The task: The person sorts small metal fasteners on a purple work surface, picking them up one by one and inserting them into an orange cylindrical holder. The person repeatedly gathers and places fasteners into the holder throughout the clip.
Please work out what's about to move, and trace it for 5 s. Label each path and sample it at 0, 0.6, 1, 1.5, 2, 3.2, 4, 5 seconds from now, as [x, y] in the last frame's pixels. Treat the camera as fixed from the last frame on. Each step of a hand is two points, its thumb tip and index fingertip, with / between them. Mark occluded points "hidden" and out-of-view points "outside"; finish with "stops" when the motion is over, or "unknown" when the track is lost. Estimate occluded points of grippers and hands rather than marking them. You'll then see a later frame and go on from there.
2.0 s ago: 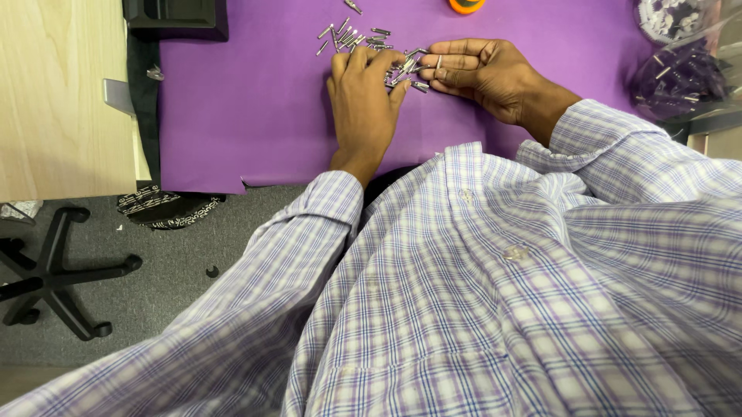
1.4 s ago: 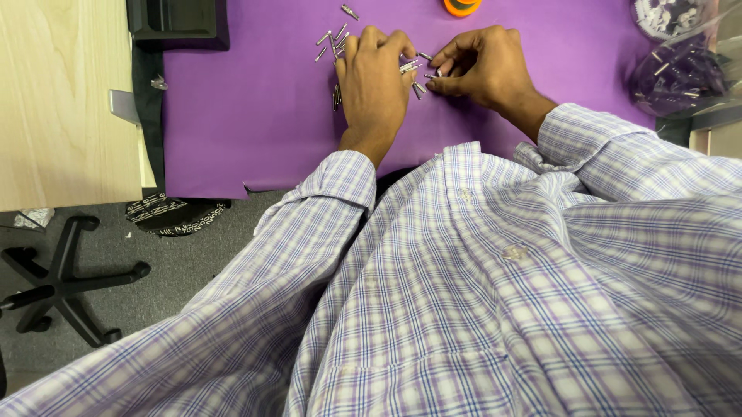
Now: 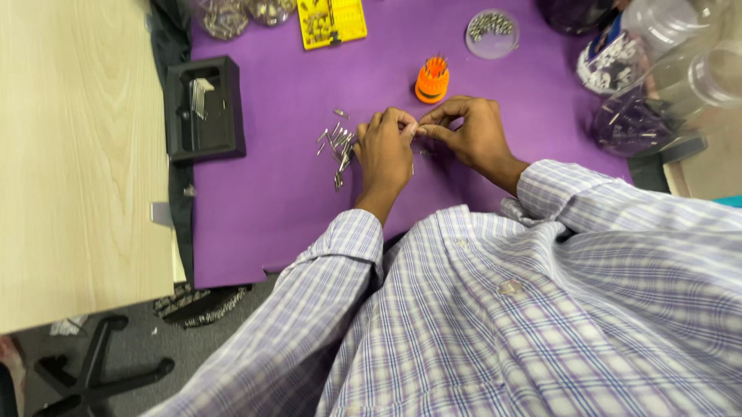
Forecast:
small silver metal bit: [417, 125] [440, 65] [432, 63] [433, 70] hidden hidden hidden hidden
small silver metal bit: hidden hidden hidden hidden hidden [392, 133] [406, 141] [409, 152]
left hand: [412, 129]/[407, 126] [420, 93]/[416, 83] [410, 97]/[410, 86] [408, 105]/[406, 93] [402, 108]/[398, 94] [342, 142]/[327, 115] [341, 132]/[327, 117] [344, 143]/[325, 132]
right hand: [421, 130]/[423, 119] [442, 75]/[446, 64] [429, 74]/[437, 64] [432, 84]/[442, 70] [424, 109]/[462, 49] [394, 147]/[386, 125] [414, 148]/[417, 133] [415, 152]/[420, 147]

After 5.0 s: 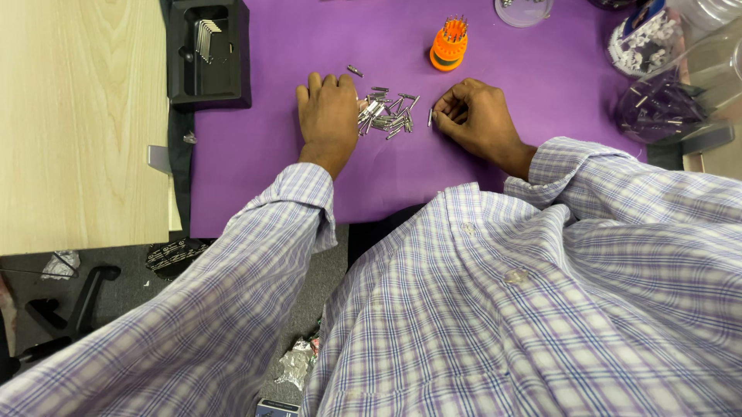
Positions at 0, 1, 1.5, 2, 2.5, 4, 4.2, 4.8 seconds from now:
small bunch of silver metal bits: hidden hidden hidden [442, 94] [452, 101] [458, 101] [456, 106] [428, 114]
left hand: [362, 105]/[343, 93] [368, 109]/[360, 109] [365, 119]/[357, 94] [448, 92]/[443, 96] [446, 99]/[447, 94] [448, 113]/[445, 86] [440, 103]/[438, 90] [340, 115]/[333, 89]
right hand: [436, 117]/[442, 112] [438, 114]/[439, 108] [439, 109]/[439, 106] [448, 114]/[440, 92] [448, 115]/[451, 95] [467, 103]/[460, 100] [466, 103]/[455, 101] [441, 117]/[438, 94]

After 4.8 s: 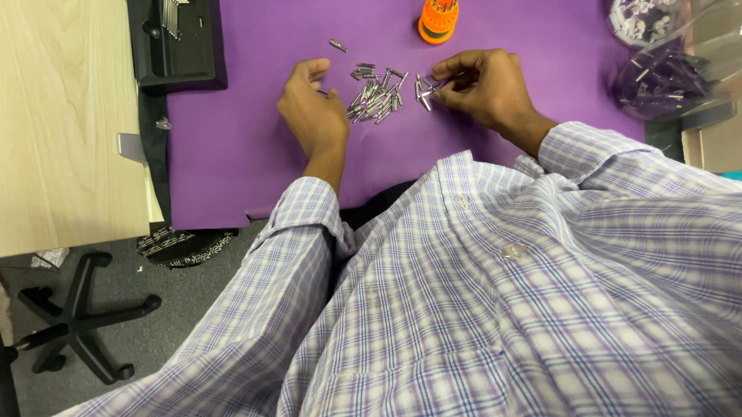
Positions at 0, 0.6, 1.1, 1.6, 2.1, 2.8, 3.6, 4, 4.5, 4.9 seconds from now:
small silver metal bit: hidden hidden hidden hidden hidden [435, 65] [472, 50] [467, 34] [455, 21] hidden
small silver metal bit: hidden hidden hidden hidden hidden hidden hidden hidden [405, 66] [430, 44]
left hand: [332, 94]/[324, 66] [362, 91]/[354, 80] [382, 92]/[374, 90] [373, 91]/[371, 89] [386, 85]/[382, 83] [390, 84]/[393, 67] [449, 59]/[441, 51] [433, 92]/[423, 85] [418, 68]/[412, 65] [432, 47]/[422, 36]
right hand: [440, 94]/[437, 70] [394, 96]/[397, 81] [395, 99]/[396, 92] [397, 107]/[399, 99] [400, 114]/[408, 102] [439, 70]/[443, 68] [478, 46]/[479, 43] [474, 28]/[477, 27] [458, 32]/[465, 19] [449, 65]/[450, 56]

